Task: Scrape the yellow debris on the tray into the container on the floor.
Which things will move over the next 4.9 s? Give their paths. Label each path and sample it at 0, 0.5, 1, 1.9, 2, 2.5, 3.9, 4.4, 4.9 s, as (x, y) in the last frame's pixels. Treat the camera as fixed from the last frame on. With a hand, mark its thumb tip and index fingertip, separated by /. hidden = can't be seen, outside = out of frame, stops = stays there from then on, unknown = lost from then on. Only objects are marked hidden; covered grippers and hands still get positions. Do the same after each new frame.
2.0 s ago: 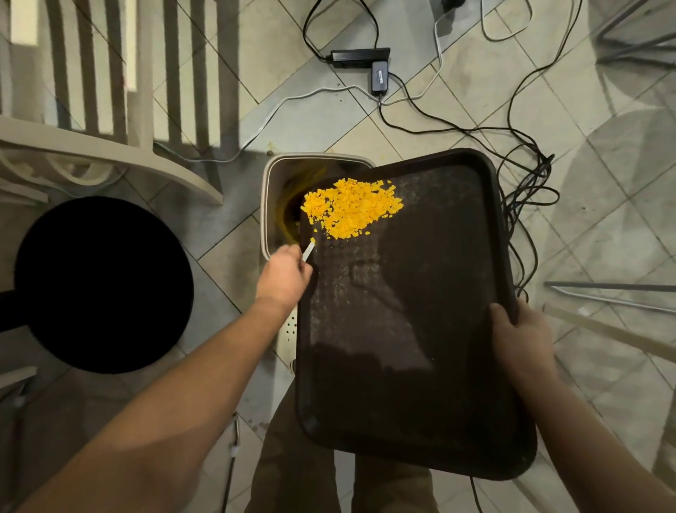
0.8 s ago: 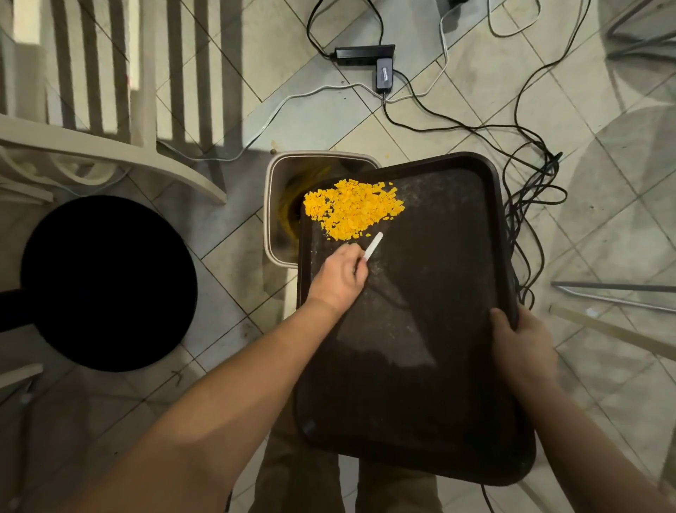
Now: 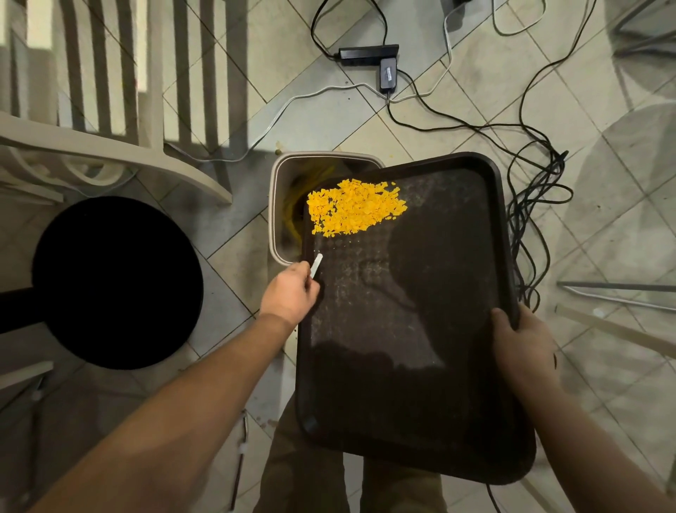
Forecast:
small white-handled scraper: (316, 265) (316, 260) (337, 246) (328, 240) (325, 246) (323, 243) (319, 258) (328, 240) (327, 206)
left hand: (309, 280)/(305, 285) (309, 270)/(305, 276) (332, 261)/(329, 265) (324, 256)/(320, 257) (321, 264)/(319, 268) (326, 254)/(326, 257) (310, 265)/(307, 269) (320, 252)/(317, 255) (326, 218)/(322, 217)

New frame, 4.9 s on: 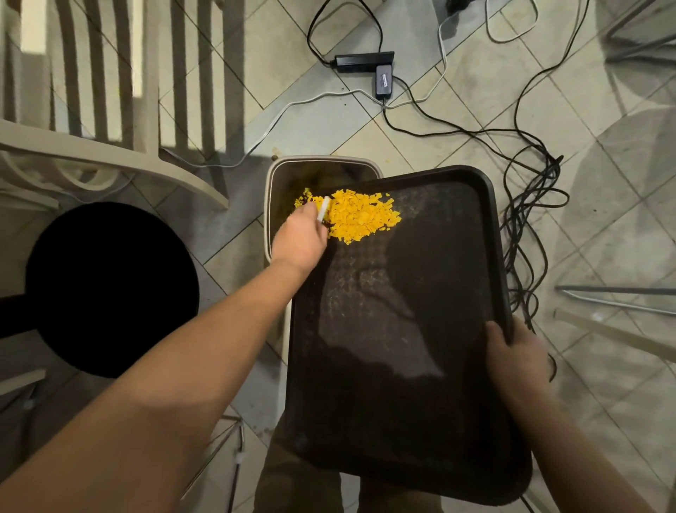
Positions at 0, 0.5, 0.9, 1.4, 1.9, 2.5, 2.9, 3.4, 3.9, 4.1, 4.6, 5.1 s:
dark brown plastic tray: (401, 332) (402, 331) (401, 331) (401, 328) (401, 331) (401, 327) (396, 323) (397, 328) (398, 329) (398, 327) (408, 322) (416, 315)
small white-handled scraper: (323, 209) (311, 216) (318, 216) (321, 230) (314, 245) (335, 212) (327, 206) (321, 210) (311, 213) (317, 208) (314, 219) (325, 234)
left hand: (322, 222)/(318, 221) (306, 224)/(304, 226) (310, 228)/(311, 231) (311, 242)/(311, 240) (307, 257)/(305, 259) (329, 224)/(326, 224) (323, 220)/(321, 220) (316, 222)/(316, 223) (303, 223)/(302, 225) (312, 221)/(309, 224) (310, 232)/(308, 234) (320, 246)/(317, 250)
right hand: (491, 320)/(489, 313) (492, 319)/(491, 312) (492, 318)/(491, 309) (488, 314)/(487, 305) (489, 318)/(490, 311) (487, 313)/(487, 306) (484, 309)/(483, 304) (485, 314)/(484, 306) (484, 316)/(483, 307) (485, 315)/(483, 307) (493, 304)/(488, 295) (500, 295)/(500, 286)

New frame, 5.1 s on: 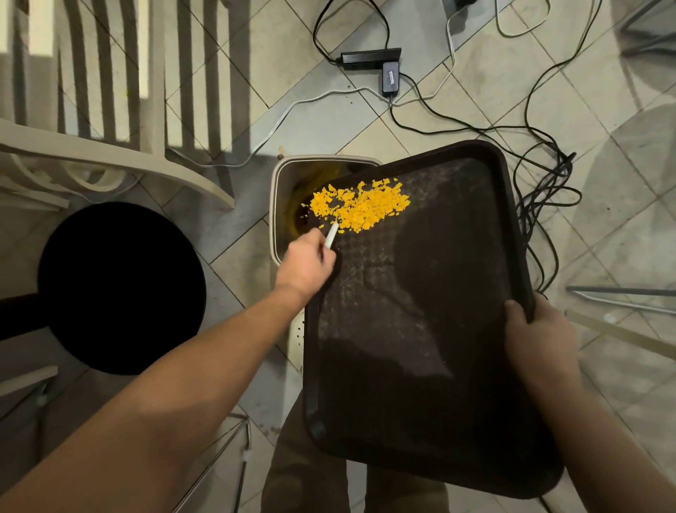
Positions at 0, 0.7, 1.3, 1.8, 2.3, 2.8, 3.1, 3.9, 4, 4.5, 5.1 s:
dark brown plastic tray: (423, 317) (413, 323) (412, 324) (431, 321) (433, 317) (433, 318) (428, 322) (432, 315) (444, 312) (452, 290) (458, 285)
small white-handled scraper: (331, 235) (418, 207) (407, 195) (354, 199) (360, 196) (396, 192) (356, 203) (392, 213) (358, 215) (352, 228) (344, 243)
pile of yellow debris: (362, 205) (356, 206) (335, 203) (326, 195) (331, 196) (332, 211) (325, 204) (326, 213) stops
left hand: (325, 247)/(323, 250) (405, 219)/(400, 222) (396, 207)/(393, 207) (347, 211)/(345, 213) (351, 207)/(349, 209) (388, 205)/(388, 208) (357, 215)/(357, 217) (379, 230)/(377, 233) (353, 229)/(352, 232) (345, 242)/(343, 244) (339, 254)/(335, 255)
right hand: (510, 298)/(509, 289) (504, 304)/(499, 296) (501, 308)/(496, 301) (520, 299)/(515, 289) (525, 293)/(518, 288) (523, 294)/(519, 286) (517, 294)/(516, 287) (521, 286)/(519, 278) (527, 279)/(526, 272) (529, 245)/(529, 238) (532, 237)/(529, 227)

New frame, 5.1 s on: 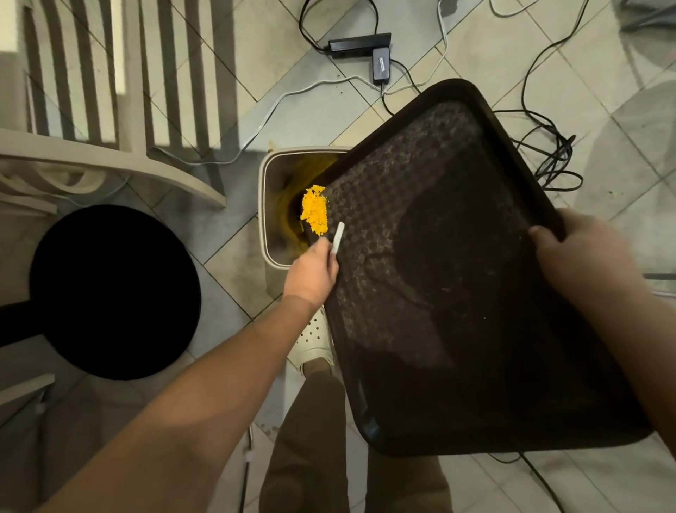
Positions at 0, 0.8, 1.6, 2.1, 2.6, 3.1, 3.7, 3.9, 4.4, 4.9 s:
small white-handled scraper: (337, 238) (319, 210) (307, 208) (309, 226) (315, 244) (313, 233) (309, 219) (315, 210) (310, 210) (305, 206)
left hand: (331, 249)/(328, 251) (319, 221)/(314, 223) (308, 219)/(305, 220) (305, 238)/(299, 241) (308, 253)/(302, 255) (310, 243)/(305, 246) (306, 229)/(301, 230) (310, 221)/(305, 219) (311, 221)/(306, 217) (303, 219)/(298, 214)
right hand: (532, 224)/(529, 214) (534, 226)/(532, 217) (533, 232)/(533, 225) (529, 232)/(529, 224) (530, 231)/(527, 222) (527, 234)/(528, 224) (527, 232)/(526, 229) stops

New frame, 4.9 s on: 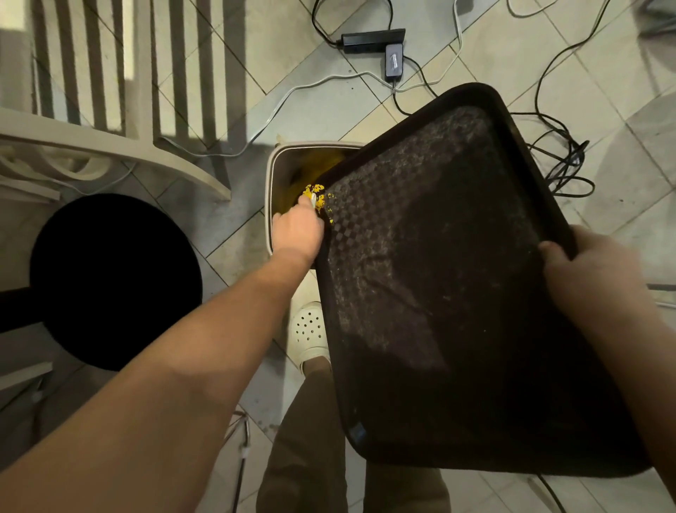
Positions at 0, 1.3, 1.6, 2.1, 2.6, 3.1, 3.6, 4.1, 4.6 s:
small white-handled scraper: (313, 202) (327, 223) (314, 205) (311, 205) (318, 202) (323, 221) (313, 213) (304, 210) (312, 217)
left hand: (310, 215)/(305, 209) (320, 234)/(317, 229) (307, 215)/(305, 212) (311, 215)/(306, 213) (311, 213)/(307, 211) (319, 230)/(316, 227) (312, 220)/(310, 219) (302, 221)/(298, 222) (305, 227)/(300, 226)

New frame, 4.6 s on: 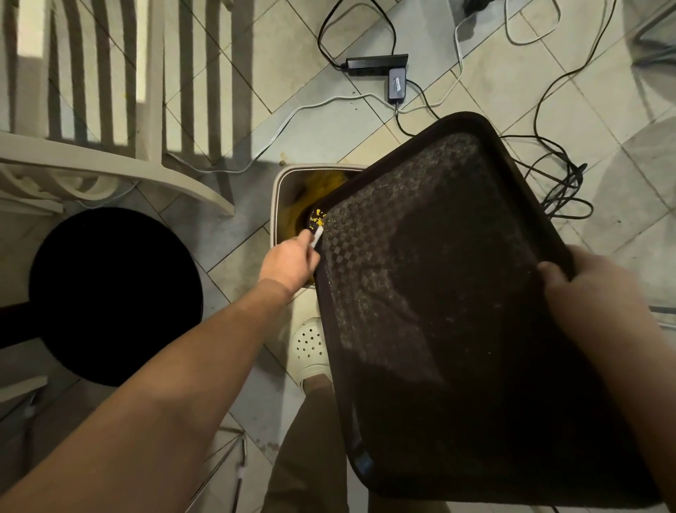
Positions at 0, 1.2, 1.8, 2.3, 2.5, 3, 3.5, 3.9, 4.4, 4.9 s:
dark brown plastic tray: (457, 313) (482, 267) (480, 260) hidden hidden hidden hidden hidden hidden hidden
left hand: (310, 247)/(305, 245) (325, 255)/(320, 247) (316, 249)/(311, 241) unknown
right hand: (539, 260)/(540, 253) (534, 149)/(529, 142) (522, 141)/(523, 152) unknown

